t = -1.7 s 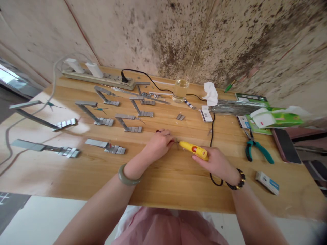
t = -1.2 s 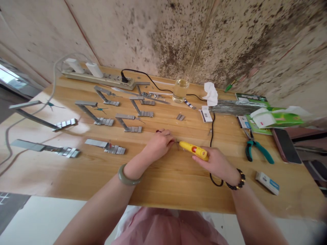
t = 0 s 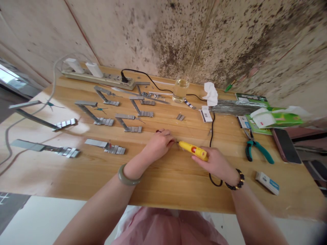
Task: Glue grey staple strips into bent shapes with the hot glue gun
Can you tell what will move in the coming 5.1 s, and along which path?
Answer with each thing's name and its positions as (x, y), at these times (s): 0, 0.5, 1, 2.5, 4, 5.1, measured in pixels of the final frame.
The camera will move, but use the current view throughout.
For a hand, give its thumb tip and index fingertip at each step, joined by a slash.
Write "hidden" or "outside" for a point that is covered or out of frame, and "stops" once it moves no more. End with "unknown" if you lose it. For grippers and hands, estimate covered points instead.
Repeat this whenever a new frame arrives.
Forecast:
yellow hot glue gun: (193, 149) (193, 149) (193, 149) (196, 149) (196, 132) (195, 131)
right hand: (194, 156)/(193, 155) (194, 156)/(193, 155) (194, 156)/(193, 155) (195, 156)/(195, 155) (200, 140)/(199, 130) (199, 138)/(200, 128)

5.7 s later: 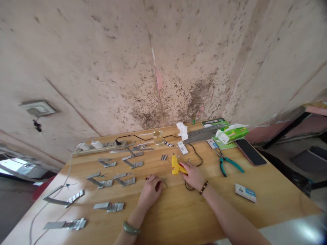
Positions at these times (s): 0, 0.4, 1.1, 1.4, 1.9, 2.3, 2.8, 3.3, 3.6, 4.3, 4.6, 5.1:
yellow hot glue gun: (176, 166) (177, 165) (179, 164) (179, 164) (179, 166) (178, 164) (178, 163) (178, 164) (177, 166) (177, 169) (181, 177) (181, 181)
small thin grey staple piece: (164, 183) (165, 182) (165, 182) (165, 182) (160, 177) (156, 175) (168, 185) (169, 187) (171, 187) (171, 189) stops
left hand: (160, 183)/(162, 184) (160, 183)/(162, 184) (161, 182)/(163, 184) (161, 182)/(163, 184) (157, 179)/(158, 179) (154, 179)/(155, 177) (163, 192)/(168, 188) (166, 194)/(169, 190) (168, 190)/(169, 190) (167, 190)/(170, 192) stops
right hand: (182, 172)/(179, 164) (182, 171)/(180, 164) (184, 171)/(181, 162) (184, 170)/(181, 162) (181, 173)/(179, 167) (181, 171)/(181, 173) (181, 171)/(179, 171) (180, 171)/(179, 171) (180, 173)/(179, 173) (181, 176)/(180, 176) (187, 182)/(185, 183) (186, 186)/(184, 186)

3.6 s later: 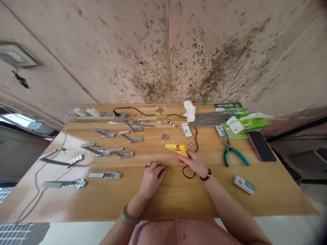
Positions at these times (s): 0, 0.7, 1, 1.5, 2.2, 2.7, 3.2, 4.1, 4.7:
yellow hot glue gun: (177, 148) (177, 152) (181, 161) (179, 164) stops
right hand: (180, 157)/(178, 156) (180, 160)/(179, 158) (186, 168)/(184, 167) (184, 171)/(182, 169) (183, 170)/(182, 168) (183, 170)/(182, 169) (183, 170)/(181, 167) stops

